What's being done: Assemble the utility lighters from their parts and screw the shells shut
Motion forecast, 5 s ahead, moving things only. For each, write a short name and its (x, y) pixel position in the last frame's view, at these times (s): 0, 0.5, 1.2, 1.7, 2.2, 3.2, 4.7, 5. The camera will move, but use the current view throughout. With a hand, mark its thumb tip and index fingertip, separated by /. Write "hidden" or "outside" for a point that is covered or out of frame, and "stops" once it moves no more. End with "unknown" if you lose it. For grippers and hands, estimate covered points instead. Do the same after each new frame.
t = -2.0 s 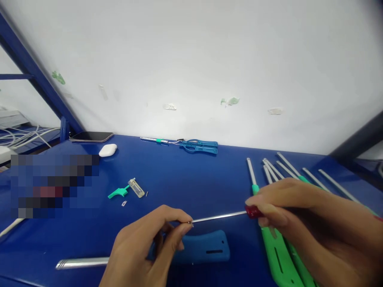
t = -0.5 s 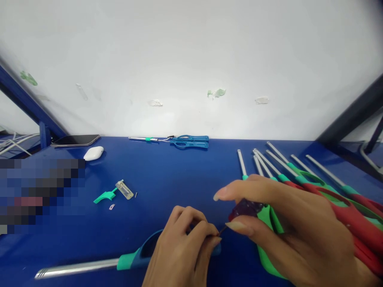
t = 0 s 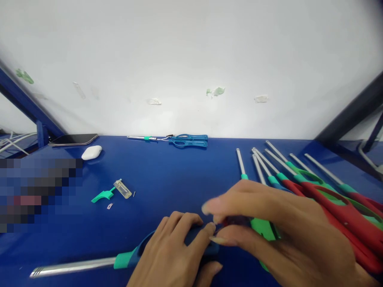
red-handled screwdriver: (227, 221) (224, 221) (219, 222) (212, 231) (212, 225) hidden (212, 230) (213, 228)
left hand: (201, 248)/(216, 228) (197, 240)/(204, 226) (201, 248)/(208, 228) (199, 249)/(207, 228) (203, 248)/(207, 228) stops
right hand: (218, 227)/(211, 221) (217, 262)/(190, 240) (208, 229)/(204, 216) (215, 230)/(186, 224) (214, 226)/(200, 218) (211, 243)/(203, 233) (220, 236)/(193, 204) (217, 232)/(189, 207)

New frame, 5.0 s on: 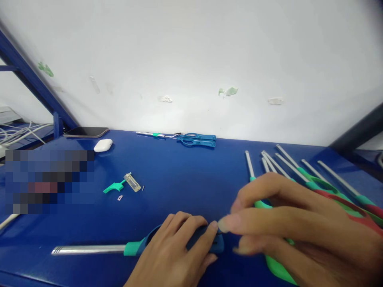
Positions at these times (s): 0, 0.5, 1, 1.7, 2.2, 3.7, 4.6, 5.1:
red-handled screwdriver: (232, 226) (232, 222) (232, 225) (232, 227) (232, 228) (231, 231) (243, 233) (306, 184)
assembled blue utility lighter: (147, 242) (147, 242) (147, 242) (147, 243) (147, 243) (147, 242) (148, 242) (200, 217)
right hand: (235, 230)/(209, 203) (251, 226)/(223, 207) (241, 229)/(218, 208) unknown

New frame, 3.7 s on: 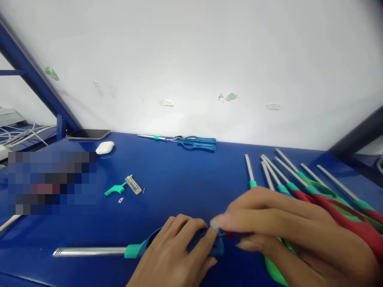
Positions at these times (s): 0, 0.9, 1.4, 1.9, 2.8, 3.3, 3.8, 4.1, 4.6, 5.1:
red-handled screwdriver: (230, 234) (242, 236) (303, 188) (294, 191) (216, 192) (201, 202) stops
assembled blue utility lighter: (147, 245) (148, 244) (200, 220) (238, 202) (236, 195) stops
blue lighter shell half: (197, 146) (197, 146) (197, 146) (197, 146) (197, 166) (193, 169) (193, 169) (193, 169) (193, 169) (190, 172)
blue lighter shell half: (199, 140) (199, 140) (199, 140) (199, 140) (199, 140) (199, 140) (199, 140) (184, 134) (188, 155) (185, 161)
metal nozzle tube with green collar and wires: (157, 137) (157, 137) (157, 137) (157, 137) (157, 137) (157, 137) (157, 137) (150, 135) (143, 148) (132, 154)
right hand: (236, 243)/(218, 227) (226, 238)/(228, 234) (336, 143)/(327, 135) (320, 145)/(308, 145) (226, 186)/(231, 189) (214, 209)/(201, 201) (210, 170)/(197, 158) (203, 150)/(201, 141) (208, 168)/(206, 160) (200, 176)/(199, 169)

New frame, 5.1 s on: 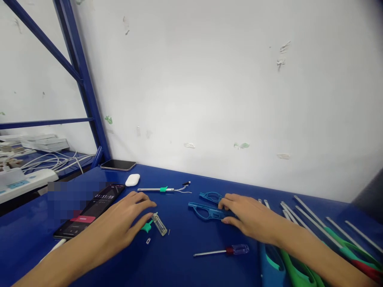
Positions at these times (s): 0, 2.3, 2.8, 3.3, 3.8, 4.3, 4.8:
blue lighter shell half: (211, 213) hidden hidden outside stops
metal nozzle tube with green collar and wires: (163, 190) (157, 286) (145, 283) outside outside outside outside
left hand: (152, 209)/(157, 207) outside outside outside (165, 281)/outside (164, 281)/outside outside

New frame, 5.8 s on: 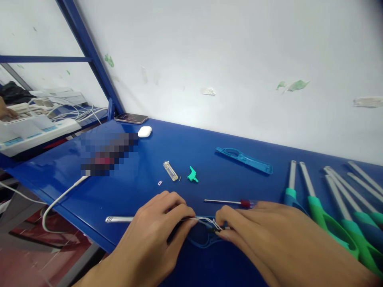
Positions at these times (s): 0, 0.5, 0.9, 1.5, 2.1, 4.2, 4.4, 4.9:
green plastic trigger: (192, 175) (192, 175) (192, 175) (192, 175) (192, 175) hidden (208, 248) (197, 233)
left hand: (190, 212)/(196, 222) (193, 215)/(199, 221) (163, 181)/(167, 176) (165, 177)/(168, 184) (168, 171)/(171, 168) unknown
right hand: (249, 232)/(227, 237) (241, 226)/(221, 231) (225, 223)/(221, 236) (218, 224)/(221, 226) (234, 222)/(225, 238) (238, 227)/(222, 229) (240, 229)/(225, 232) (246, 233)/(225, 235)

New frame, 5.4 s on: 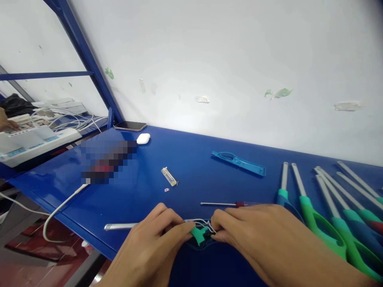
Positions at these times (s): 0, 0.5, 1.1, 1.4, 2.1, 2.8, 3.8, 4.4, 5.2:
blue lighter shell half: (208, 239) (208, 240) (207, 226) (208, 230) (201, 231) stops
green plastic trigger: (199, 234) (199, 235) (199, 234) (199, 230) (201, 221) (202, 222) stops
left hand: (174, 226)/(198, 232) (177, 225)/(200, 232) (181, 221)/(197, 231) (187, 217)/(196, 219) (180, 214)/(198, 212) (183, 213)/(197, 212) (182, 215)/(196, 222) (182, 217)/(197, 221) (184, 217)/(194, 226)
right hand: (240, 236)/(221, 241) (232, 231)/(219, 241) (229, 232)/(217, 245) (231, 221)/(204, 233) (217, 220)/(208, 221) (215, 227)/(206, 227) (236, 227)/(215, 232) (236, 229)/(218, 234) (230, 231)/(211, 231)

